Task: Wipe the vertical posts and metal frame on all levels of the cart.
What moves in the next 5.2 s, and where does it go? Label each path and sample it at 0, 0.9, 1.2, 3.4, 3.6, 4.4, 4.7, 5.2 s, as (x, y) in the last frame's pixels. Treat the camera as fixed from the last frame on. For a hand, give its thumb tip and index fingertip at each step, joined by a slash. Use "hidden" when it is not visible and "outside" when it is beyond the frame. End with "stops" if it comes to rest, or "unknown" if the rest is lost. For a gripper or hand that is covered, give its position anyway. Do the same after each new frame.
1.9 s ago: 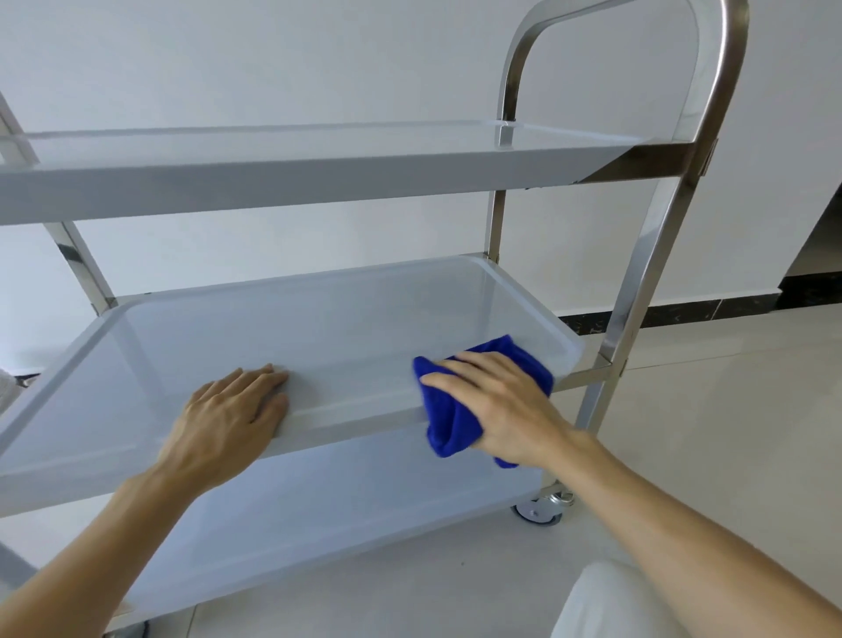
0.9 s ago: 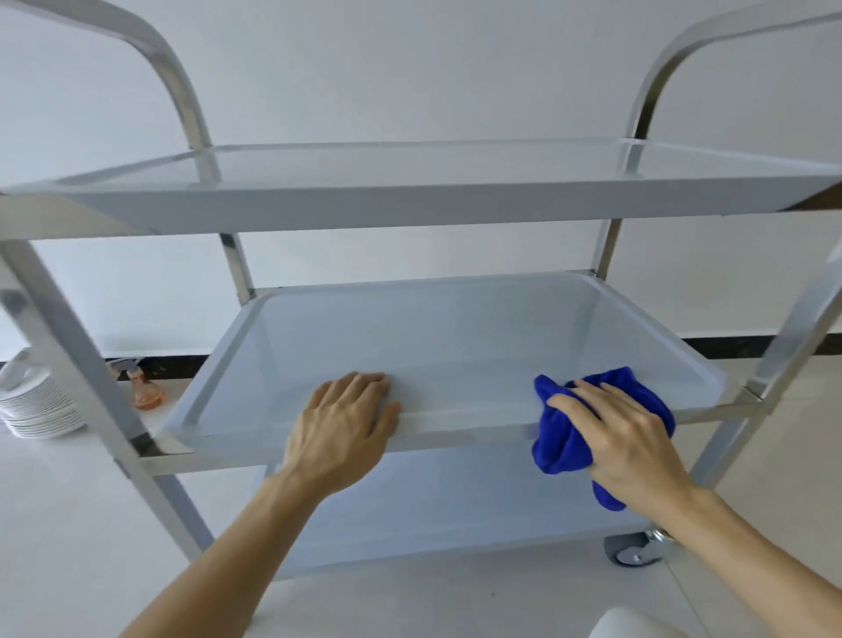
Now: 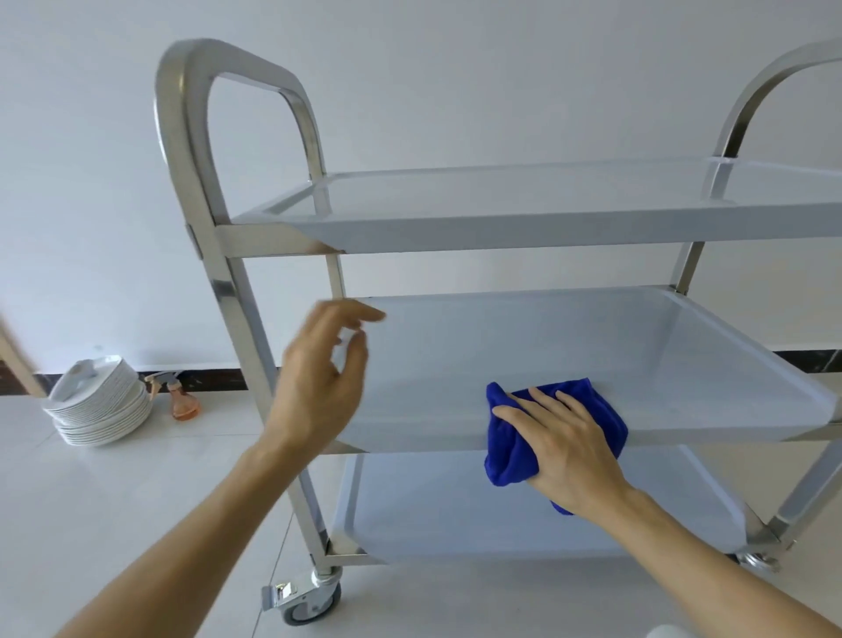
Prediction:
blue towel: (542, 428) (463, 423) (365, 427) (321, 517) (324, 539) (382, 534) (399, 518) (391, 534)
three-tier steel cart: (546, 362) (509, 365) (510, 363) hidden hidden (455, 397) (474, 375) (471, 367)
left hand: (352, 330)/(379, 315) (231, 206)/(258, 234) (242, 208)/(269, 237) unknown
right hand: (527, 468)/(506, 417) (449, 463)/(428, 411) (344, 467)/(335, 413) (303, 535)/(318, 492) (311, 553)/(319, 516) (353, 535)/(351, 496) (372, 554)/(374, 492) (374, 577)/(352, 516)

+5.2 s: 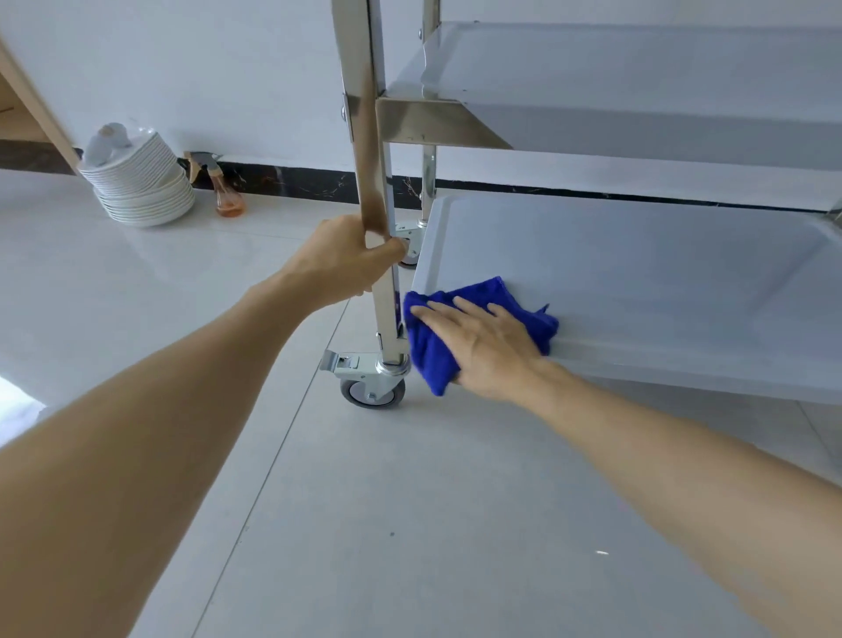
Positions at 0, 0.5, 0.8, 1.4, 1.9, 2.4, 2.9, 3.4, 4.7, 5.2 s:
blue towel: (467, 329) (592, 334) (460, 326) (758, 361) (744, 358) (672, 358) (578, 353) (611, 348) (785, 393) outside
three-tier steel cart: (645, 92) (662, 88) (656, 90) (687, 98) (671, 93) (604, 98) (505, 97) (489, 98) (513, 101) (542, 93)
left hand: (404, 234)/(396, 235) (413, 236)/(407, 239) (413, 241)/(404, 244) (434, 358)/(397, 369) (560, 363)/(598, 308) (498, 346)/(542, 317) (396, 360)/(435, 313) (392, 357)/(429, 304) (656, 384)/(687, 335) (658, 361)/(711, 343)
right hand: (439, 373)/(419, 300) (556, 376)/(541, 307) (421, 362)/(407, 295) (721, 405)/(701, 320) (701, 396)/(693, 317) (631, 402)/(619, 321) (561, 398)/(531, 323) (576, 388)/(561, 313) (810, 429)/(747, 355) outside

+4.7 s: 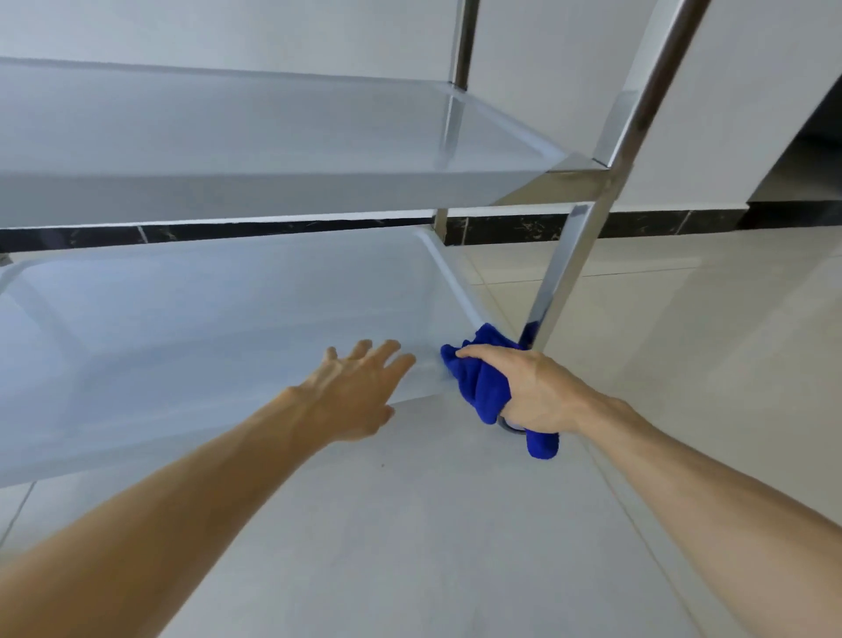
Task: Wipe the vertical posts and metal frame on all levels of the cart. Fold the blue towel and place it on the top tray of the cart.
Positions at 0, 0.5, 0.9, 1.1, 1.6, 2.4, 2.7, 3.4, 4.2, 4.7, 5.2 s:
blue towel: (489, 379) (625, 282) (544, 272) (518, 341) (554, 250) (555, 353) (487, 387) outside outside stops
three-tier steel cart: (224, 145) (255, 136) (255, 138) (255, 139) (264, 140) (225, 161) (225, 161) (225, 161) (174, 80) outside outside
left hand: (391, 402)/(410, 348) (389, 379)/(431, 350) (378, 384)/(430, 347) (378, 381)/(430, 344) (382, 381)/(432, 343) (382, 365)/(404, 336) (285, 348)/(321, 318) unknown
right hand: (508, 404)/(456, 354) (613, 243)/(620, 216) (520, 264)/(600, 220) (505, 341)/(540, 304) (539, 231)/(591, 203) (526, 354)/(560, 323) (465, 373)/(472, 315) unknown

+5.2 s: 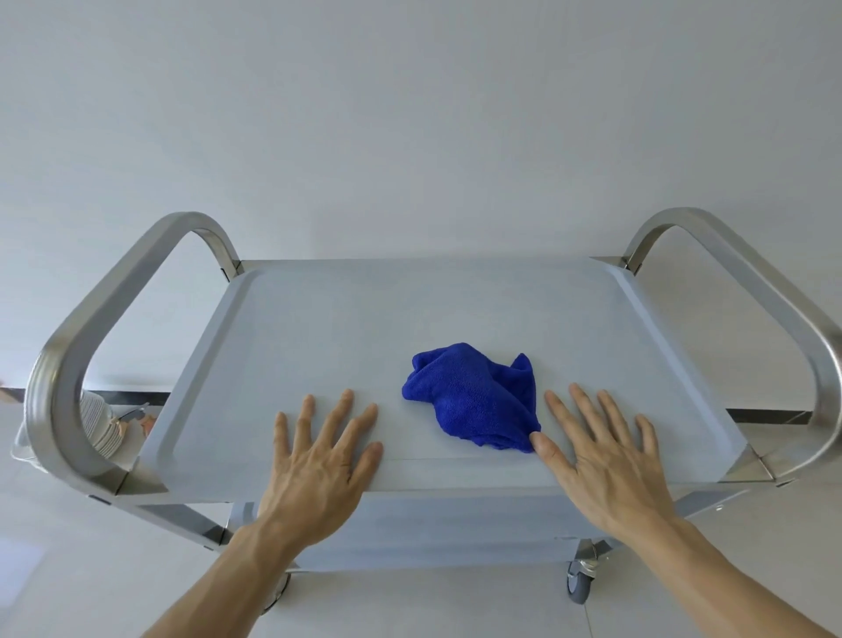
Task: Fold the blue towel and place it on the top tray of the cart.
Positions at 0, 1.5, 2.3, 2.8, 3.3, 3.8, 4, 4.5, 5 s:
blue towel: (474, 396) (461, 361) (465, 208) (502, 145) (463, 168) (402, 247) (400, 326) (394, 272) (395, 290)
three-tier steel cart: (432, 397) (431, 316) stops
left hand: (370, 448)/(371, 399) (426, 333)/(421, 313) (417, 239)/(414, 234) (449, 184)/(479, 125) (345, 153)/(369, 163) (320, 280)/(336, 291) (312, 372)/(332, 389) (313, 221)/(333, 219) (307, 326)/(299, 343)
right hand: (548, 437)/(554, 387) (503, 350)/(503, 339) (510, 125)/(497, 91) (523, 49)/(505, 7) (556, 96)/(555, 60) (535, 292)/(514, 292) (529, 407)/(515, 387) (505, 258)/(505, 244) (480, 323)/(499, 338)

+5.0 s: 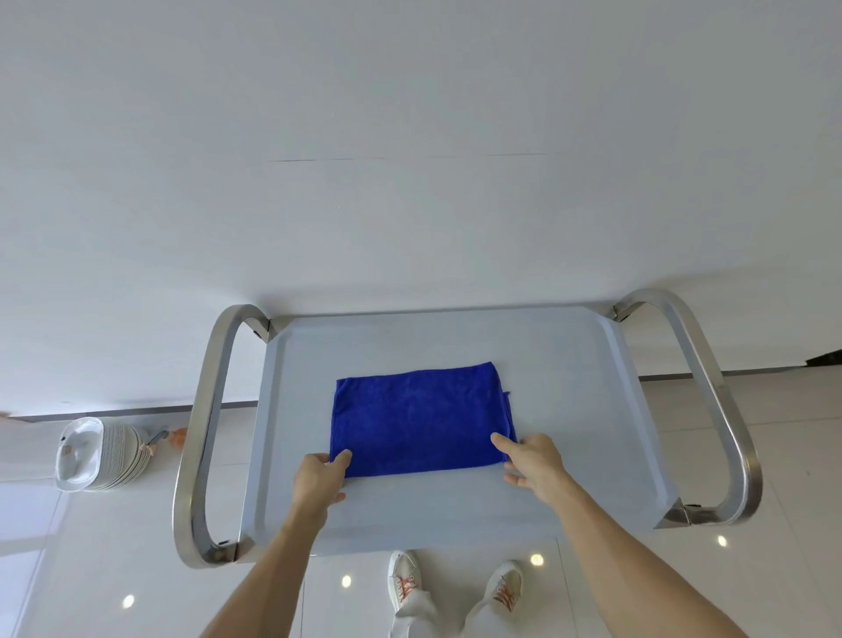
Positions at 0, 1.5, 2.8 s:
blue towel: (420, 421) (145, 375) (154, 418)
left hand: (345, 454)/(339, 464) (39, 389)/(41, 390) (156, 391)/(188, 392)
right hand: (494, 439)/(510, 455) (276, 335)/(277, 335) (194, 394)/(179, 401)

